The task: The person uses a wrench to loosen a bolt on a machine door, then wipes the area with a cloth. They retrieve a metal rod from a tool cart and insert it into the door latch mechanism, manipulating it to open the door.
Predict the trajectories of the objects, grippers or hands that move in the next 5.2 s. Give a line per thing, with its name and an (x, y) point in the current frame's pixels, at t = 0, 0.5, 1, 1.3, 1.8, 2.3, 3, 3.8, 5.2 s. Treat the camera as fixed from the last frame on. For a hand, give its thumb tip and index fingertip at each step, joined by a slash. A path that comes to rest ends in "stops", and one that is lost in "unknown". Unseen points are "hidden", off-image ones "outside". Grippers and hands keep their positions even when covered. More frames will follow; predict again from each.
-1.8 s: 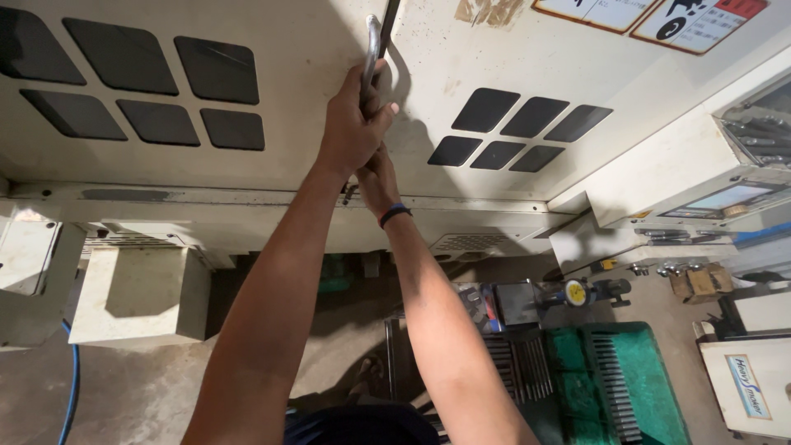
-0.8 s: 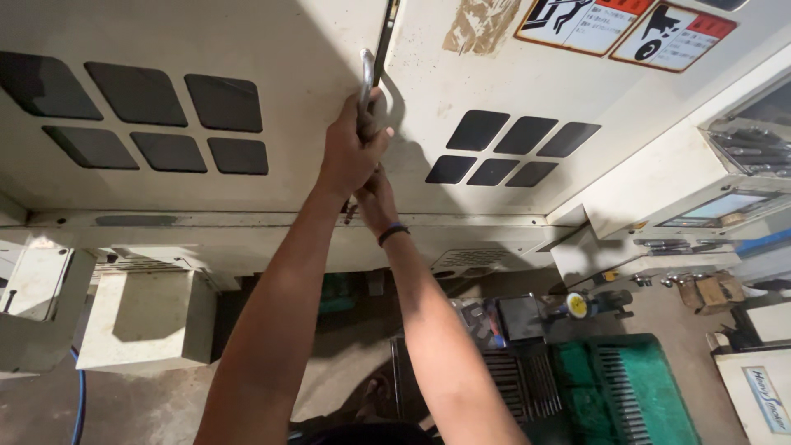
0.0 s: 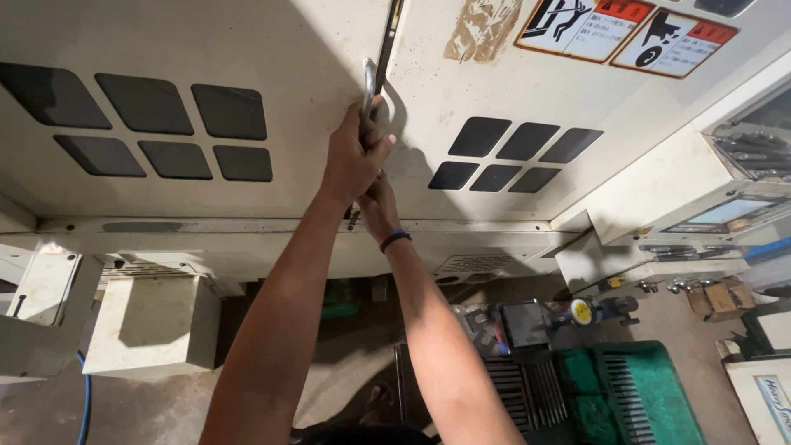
cream sliding machine door with large chrome handle: (230, 112) (230, 113) (230, 113) (230, 112) (221, 112) (215, 109) stops
left hand: (390, 140)/(377, 100) (390, 139)/(376, 98) (390, 140)/(376, 99) (392, 142)/(379, 100) (382, 137)/(379, 105) (378, 134)/(370, 104) stops
right hand: (353, 183)/(357, 168) (352, 183)/(351, 171) (354, 184)/(362, 164) (353, 185)/(363, 162) (358, 186)/(362, 183) (362, 184)/(365, 185) (368, 180)/(370, 188) stops

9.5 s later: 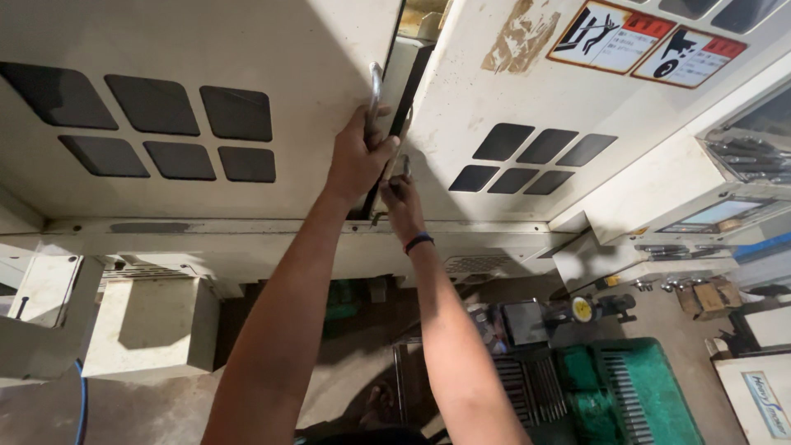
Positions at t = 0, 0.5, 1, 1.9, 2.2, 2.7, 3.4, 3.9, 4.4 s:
cream sliding machine door with large chrome handle: (236, 114) (231, 114) (213, 108) stops
left hand: (393, 141)/(387, 111) (390, 143)/(383, 114) (374, 132)/(364, 109) (369, 130)/(359, 110) stops

